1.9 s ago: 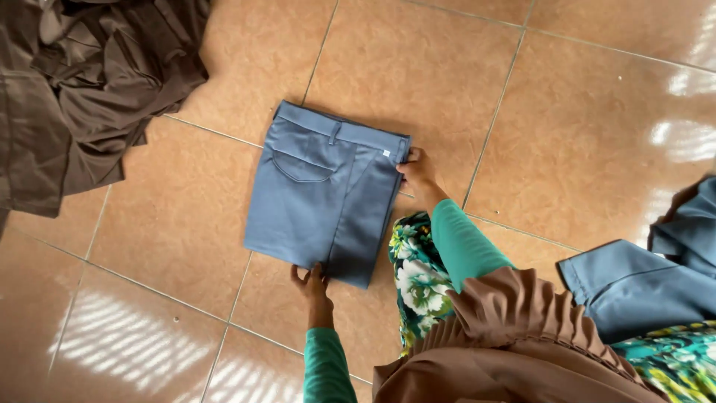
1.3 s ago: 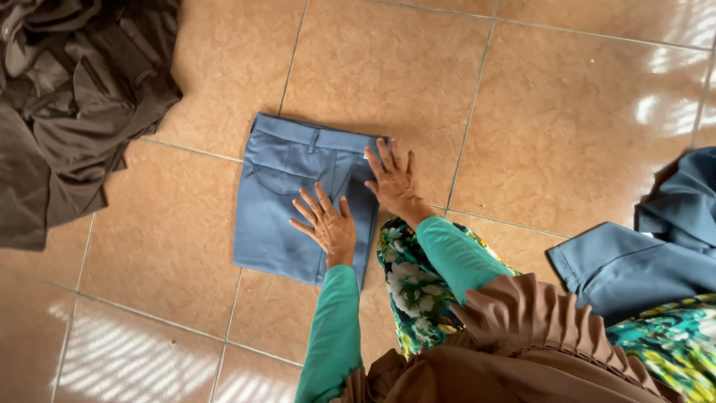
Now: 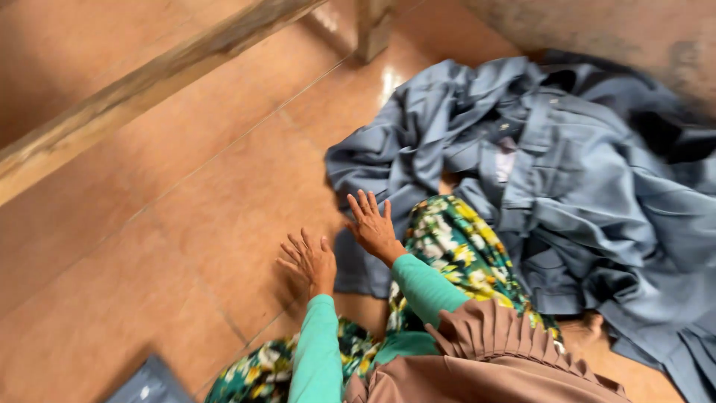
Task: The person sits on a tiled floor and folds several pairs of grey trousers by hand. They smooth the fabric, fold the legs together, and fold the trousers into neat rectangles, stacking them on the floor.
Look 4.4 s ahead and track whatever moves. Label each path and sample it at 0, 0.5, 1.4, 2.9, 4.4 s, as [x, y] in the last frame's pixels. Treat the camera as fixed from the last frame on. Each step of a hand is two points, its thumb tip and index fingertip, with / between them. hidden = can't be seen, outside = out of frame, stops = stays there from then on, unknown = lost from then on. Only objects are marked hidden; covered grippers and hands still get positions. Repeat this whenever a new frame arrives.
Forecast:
grey trousers: [593, 190] [593, 190] [503, 211] [475, 196] [270, 233]
left hand: [325, 240]/[302, 230] [459, 202]/[453, 194] [367, 223]/[370, 222] [364, 157]/[369, 147] [219, 302]/[222, 328]
right hand: [348, 224]/[350, 197] [495, 227]/[504, 192] [464, 135]/[468, 123] [502, 187]/[505, 188] [289, 281]/[295, 278]

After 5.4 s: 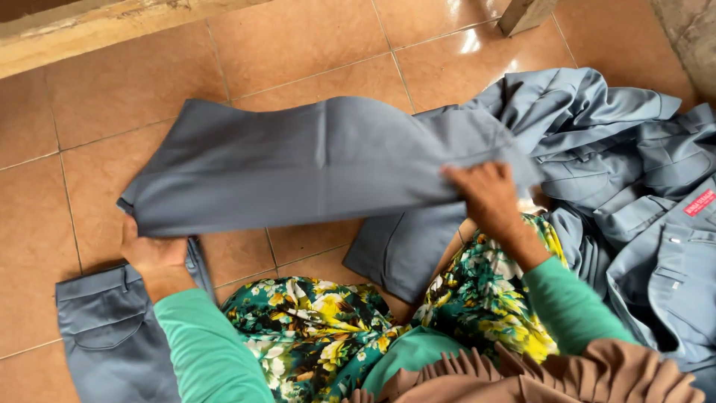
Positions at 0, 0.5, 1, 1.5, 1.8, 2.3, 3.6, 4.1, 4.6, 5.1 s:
grey trousers: [319, 166] [315, 194] [323, 197] [328, 195] [328, 195] [332, 191] [329, 181] [353, 180] [358, 179] [344, 191]
left hand: [131, 212]/[144, 190] [262, 216]/[233, 219] [324, 237]/[323, 229] [350, 191]/[344, 170] [313, 197]/[297, 178] [334, 216]/[327, 206] [315, 217]/[306, 210] [354, 227]/[352, 210] [292, 203]/[309, 214] [289, 244]/[264, 241]
right hand: [472, 183]/[448, 168] [460, 199]/[462, 185] [459, 195]/[477, 177] [398, 182]/[403, 161] [449, 173]/[455, 155] [458, 176]/[466, 161] [445, 209]/[460, 193] [446, 189]/[454, 152] [338, 204]/[339, 170] [370, 265]/[371, 225]

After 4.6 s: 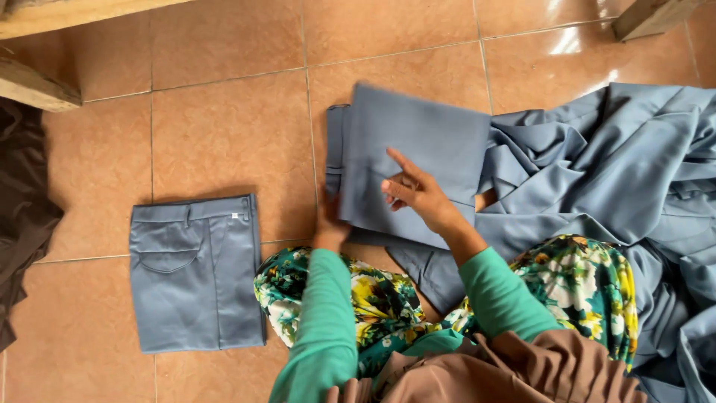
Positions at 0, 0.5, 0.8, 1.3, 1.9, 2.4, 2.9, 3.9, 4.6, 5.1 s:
grey trousers: [412, 166] [392, 176] [391, 180] [328, 184] [398, 183] [385, 209] [169, 248] [200, 269] [198, 253] [198, 253]
left hand: [342, 177]/[355, 191] [330, 216]/[307, 208] [346, 220]/[321, 221] [342, 175]/[337, 186] [392, 236]/[398, 246] [356, 238]/[349, 241] [163, 314]/[149, 310] [219, 313]/[178, 323] [252, 200]/[225, 192] [410, 167]/[390, 146]
right hand: [388, 186]/[396, 152] [404, 254]/[414, 215] [409, 258]/[420, 214] [394, 246]/[389, 235] [426, 231]/[420, 234] [459, 172]/[461, 179] [216, 149]/[240, 120] [255, 210]/[256, 188] [301, 192]/[304, 164] [440, 171]/[458, 148]

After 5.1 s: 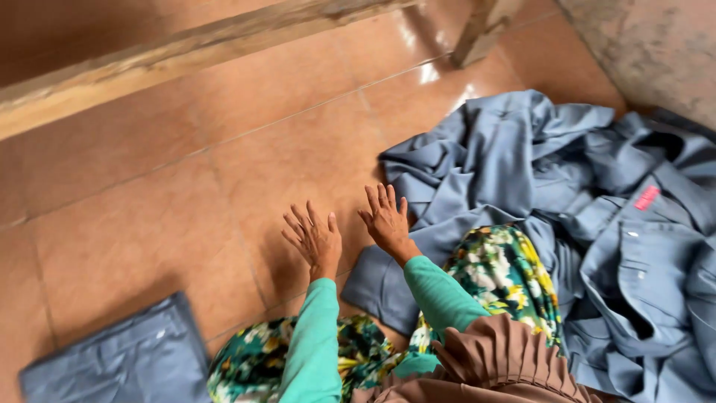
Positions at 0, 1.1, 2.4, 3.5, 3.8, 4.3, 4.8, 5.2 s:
grey trousers: [470, 168] [398, 203] [393, 208] [391, 247] [390, 251] [396, 252] [380, 267] [352, 257]
left hand: [332, 216]/[307, 203] [393, 209]/[393, 200] [335, 211]/[317, 186] [342, 230]/[338, 224] [331, 236]/[325, 224] [350, 270]/[341, 257] [320, 296]/[313, 282] [267, 277]/[276, 255]
right hand: [359, 211]/[367, 187] [511, 197]/[533, 188] [403, 182]/[393, 168] [345, 191]/[344, 188] [346, 210]/[335, 200] [364, 230]/[358, 243] [386, 267]/[389, 255] [400, 248]/[403, 237]

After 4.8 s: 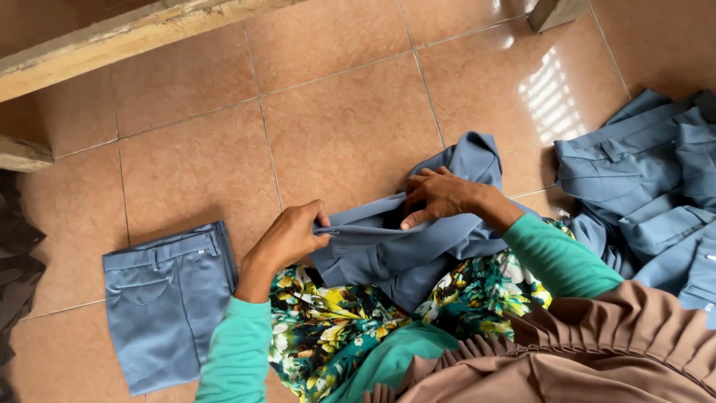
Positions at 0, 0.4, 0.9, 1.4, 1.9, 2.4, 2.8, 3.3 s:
grey trousers: [408, 235] [383, 220] [405, 76] [342, 179] [340, 190] [309, 190] [306, 188] [342, 193]
left hand: [328, 240]/[325, 226] [279, 210]/[290, 191] [273, 120]/[283, 93] [244, 236]/[243, 235] [329, 214]/[341, 229] [200, 226]/[217, 213] [242, 213]/[232, 229] [250, 230]/[250, 242]
right hand: [400, 226]/[409, 218] [426, 216]/[433, 205] [554, 80]/[531, 59] [391, 215]/[386, 214] [382, 245]/[369, 227] [431, 221]/[414, 191] [411, 191]/[412, 185] [481, 160]/[479, 158]

